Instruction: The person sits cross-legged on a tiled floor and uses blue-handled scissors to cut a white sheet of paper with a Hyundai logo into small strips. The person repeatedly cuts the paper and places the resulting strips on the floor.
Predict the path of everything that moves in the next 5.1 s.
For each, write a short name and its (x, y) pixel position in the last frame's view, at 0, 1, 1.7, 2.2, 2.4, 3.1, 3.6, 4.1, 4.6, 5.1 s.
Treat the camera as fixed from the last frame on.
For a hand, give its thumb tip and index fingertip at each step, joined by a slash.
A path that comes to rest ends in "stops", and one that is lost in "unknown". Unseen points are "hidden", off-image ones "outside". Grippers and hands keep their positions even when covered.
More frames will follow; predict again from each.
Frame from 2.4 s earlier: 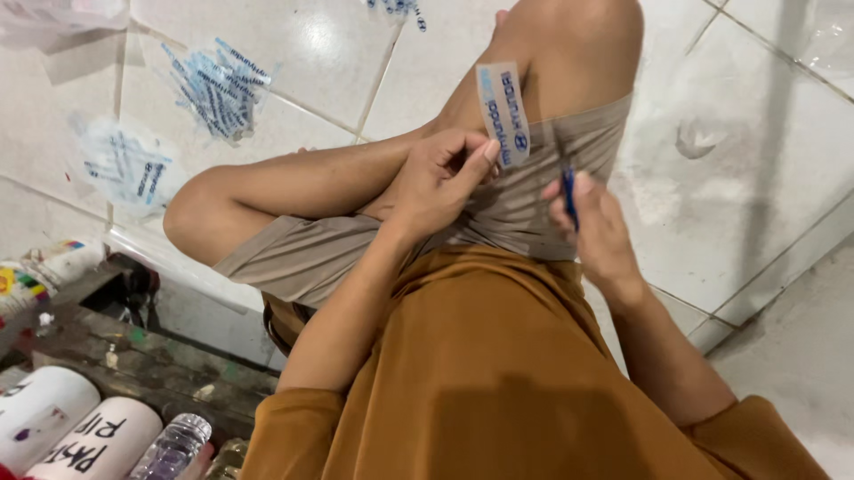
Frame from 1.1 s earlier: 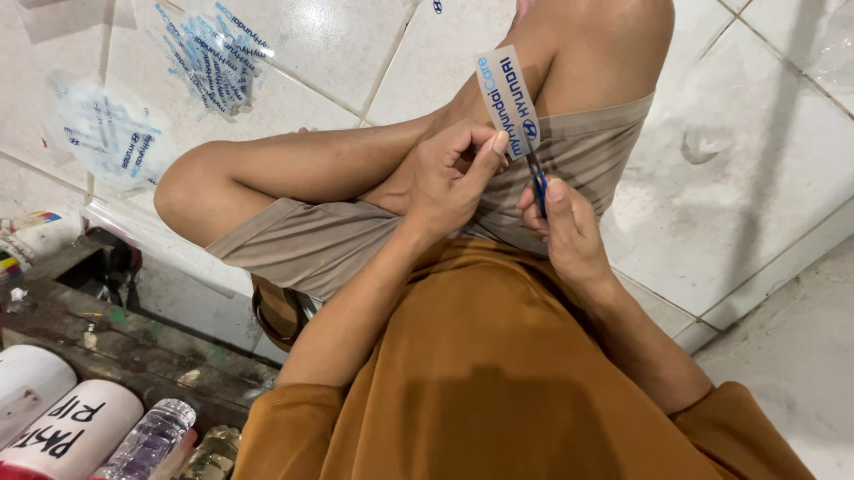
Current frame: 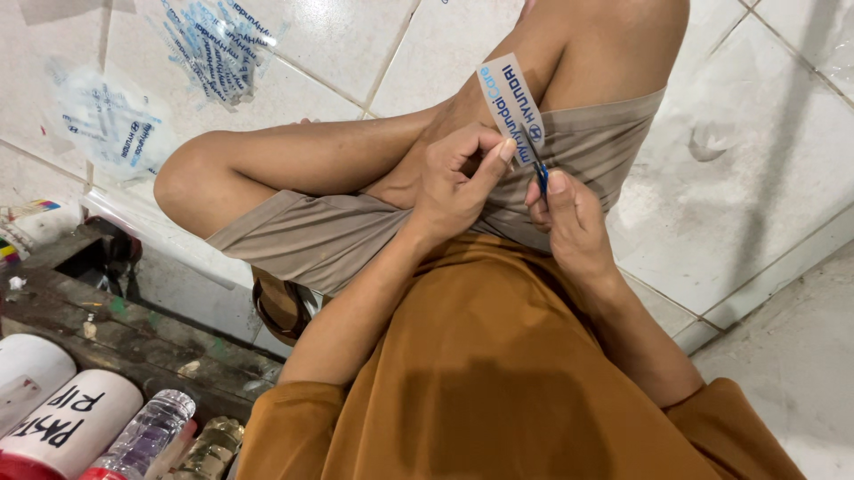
blue-handled scissors: (538, 165) (467, 112) outside outside outside outside outside outside (405, 23) (574, 147)
translucent Hyundai logo sheet: (511, 109) (434, 94) outside (189, 9) hidden hidden hidden hidden hidden hidden
translucent Hyundai logo sheet: hidden hidden hidden hidden hidden (119, 142) (125, 137) (51, 133) (322, 59) (553, 20)
left hand: (513, 142)/(514, 159) (417, 81)/(423, 106) outside (192, 4)/(186, 27) (151, 17)/(141, 35) (135, 151)/(103, 158) (134, 144)/(92, 133) (71, 146)/(69, 157) (353, 113)/(358, 119) (550, 81)/(546, 97)
right hand: (559, 171)/(525, 200) (483, 108)/(464, 153) outside outside outside outside outside/(349, 29) (342, 7)/(342, 42) (373, 64)/(384, 59) (599, 151)/(538, 168)

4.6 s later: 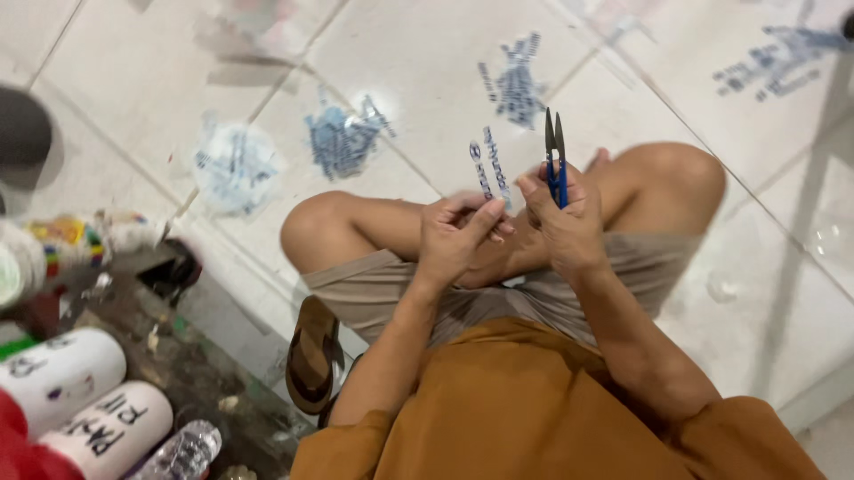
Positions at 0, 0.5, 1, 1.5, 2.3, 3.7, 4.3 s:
blue-handled scissors: (555, 157) (650, 265) (709, 248) (738, 239) (705, 263) (703, 280) (694, 284)
translucent Hyundai logo sheet: (488, 165) (654, 178) (661, 191) (661, 190) (698, 215) (719, 230) (726, 240)
left hand: (500, 205)/(501, 210) (648, 215)/(640, 224) (674, 231)/(662, 237) (665, 216)/(664, 224) (705, 234)/(701, 252) (704, 253)/(705, 267) (712, 260)/(700, 283)
right hand: (522, 176)/(531, 175) (672, 270)/(617, 274) (690, 254)/(670, 245) (771, 249)/(694, 236) (727, 274)/(664, 265) (726, 294)/(672, 299) (716, 298)/(669, 307)

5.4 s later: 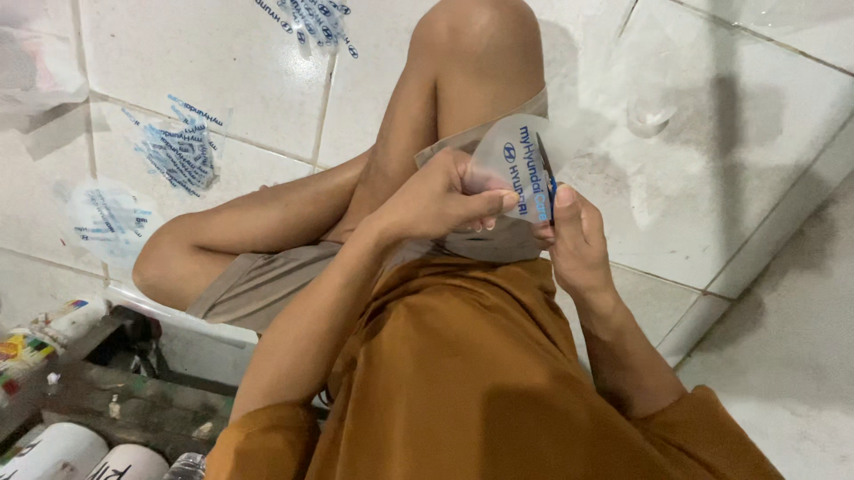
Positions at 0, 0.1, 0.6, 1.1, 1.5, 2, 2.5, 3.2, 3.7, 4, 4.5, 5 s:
blue-handled scissors: (550, 183) (555, 177) (578, 181) (575, 170) (617, 173) (583, 115) (509, 173) (521, 165) (533, 168) (530, 169) (536, 182) (569, 189)
translucent Hyundai logo sheet: (516, 169) (526, 174) (547, 176) (540, 177) (558, 221) (481, 135) (444, 117) (461, 119) (477, 126) (473, 127) (492, 149) (544, 182)
left hand: (511, 203)/(505, 215) (518, 206)/(511, 219) (531, 204)/(528, 214) (556, 176)/(554, 186) (555, 232)/(547, 238) (504, 174)/(508, 173) (474, 126)/(475, 131) (493, 149)/(491, 150) (495, 153)/(496, 158) (495, 154)/(473, 166) (506, 183)/(507, 182) (553, 215)/(552, 218)
right hand: (568, 183)/(540, 219) (573, 186)/(544, 220) (598, 187)/(560, 214) (593, 181)/(554, 207) (641, 179)/(586, 191) (549, 129)/(541, 140) (530, 175)/(487, 192) (542, 169)/(503, 196) (551, 172)/(517, 203) (549, 177)/(524, 208) (557, 181)/(527, 214) (590, 196)/(556, 229)

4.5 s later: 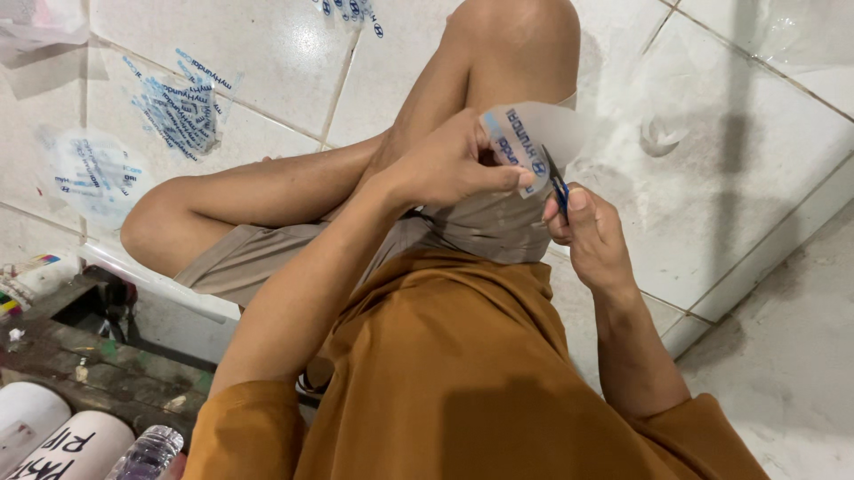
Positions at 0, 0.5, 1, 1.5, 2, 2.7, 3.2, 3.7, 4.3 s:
blue-handled scissors: (558, 184) (589, 196) (608, 209) (470, 167) (430, 190) (427, 183) (426, 175) (403, 154) outside
translucent Hyundai logo sheet: (526, 144) (570, 184) (577, 213) (392, 146) (361, 136) (375, 146) (375, 156) (356, 141) outside
left hand: (536, 181)/(536, 179) (575, 218)/(573, 221) (568, 243)/(565, 245) (402, 173)/(406, 177) (374, 167)/(383, 174) (388, 178)/(395, 187) (382, 187)/(381, 189) (340, 138)/(345, 153) outside/(270, 17)
right hand: (580, 186)/(543, 216) (609, 204)/(570, 234) (578, 215)/(575, 236) (490, 165)/(455, 189) (443, 186)/(428, 216) (440, 183)/(431, 215) (441, 176)/(430, 212) (415, 150)/(414, 193) outside/(315, 36)

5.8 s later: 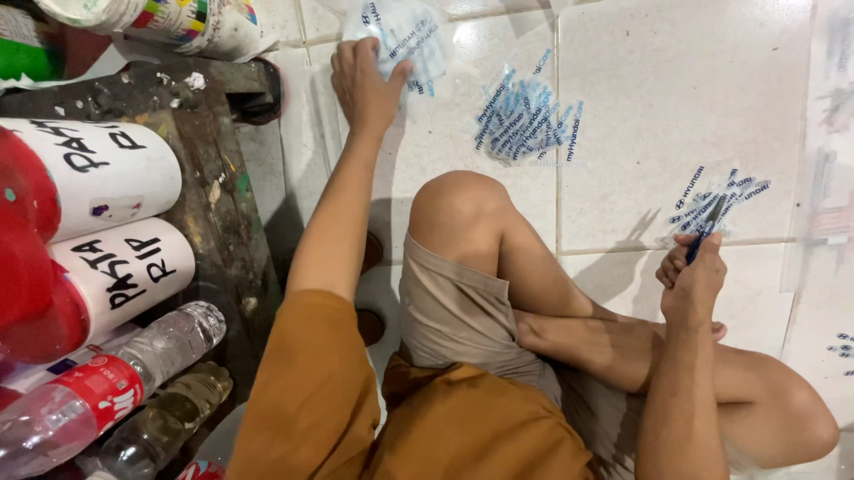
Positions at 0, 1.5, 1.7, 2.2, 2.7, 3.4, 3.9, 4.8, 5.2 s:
blue-handled scissors: (705, 229) (841, 364) outside (736, 438) (745, 433) (764, 447) (763, 476) outside outside
translucent Hyundai logo sheet: (398, 43) (713, 317) (747, 365) (772, 323) (767, 344) (770, 359) (769, 408) (725, 444) (707, 459)
left hand: (406, 63)/(378, 48) (698, 321)/(712, 314) (779, 428)/(756, 425) (817, 423)/(794, 426) (813, 436)/(791, 439) (806, 451)/(778, 453) outside outside outside
right hand: (720, 234)/(681, 241) (779, 357)/(789, 371) (847, 426)/(853, 434) (757, 464)/(698, 430) (765, 457)/(708, 429) (780, 474)/(719, 451) outside/(721, 477) outside outside

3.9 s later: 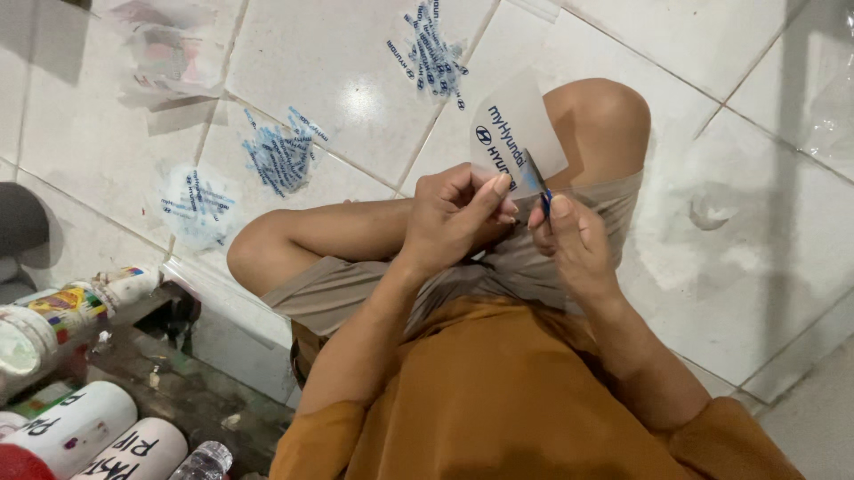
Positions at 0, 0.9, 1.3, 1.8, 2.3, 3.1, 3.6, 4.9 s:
blue-handled scissors: (542, 191) (592, 212) (616, 223) (632, 227) (674, 229) (613, 196) (585, 207) (592, 231)
translucent Hyundai logo sheet: (514, 140) (569, 185) (591, 207) (596, 224) (599, 254) (529, 186) (517, 175) (563, 215)
left hand: (504, 178)/(503, 199) (572, 215)/(569, 233) (595, 234)/(587, 249) (600, 247)/(591, 260) (598, 259)/(592, 271) (568, 186)/(566, 183) (548, 184)/(541, 204) (594, 241)/(593, 245)
right hand: (561, 195)/(530, 224) (612, 218)/(580, 249) (636, 228)/(602, 257) (651, 232)/(608, 251) (695, 234)/(648, 250) (576, 199)/(577, 206) (610, 207)/(568, 226) (613, 228)/(591, 262)

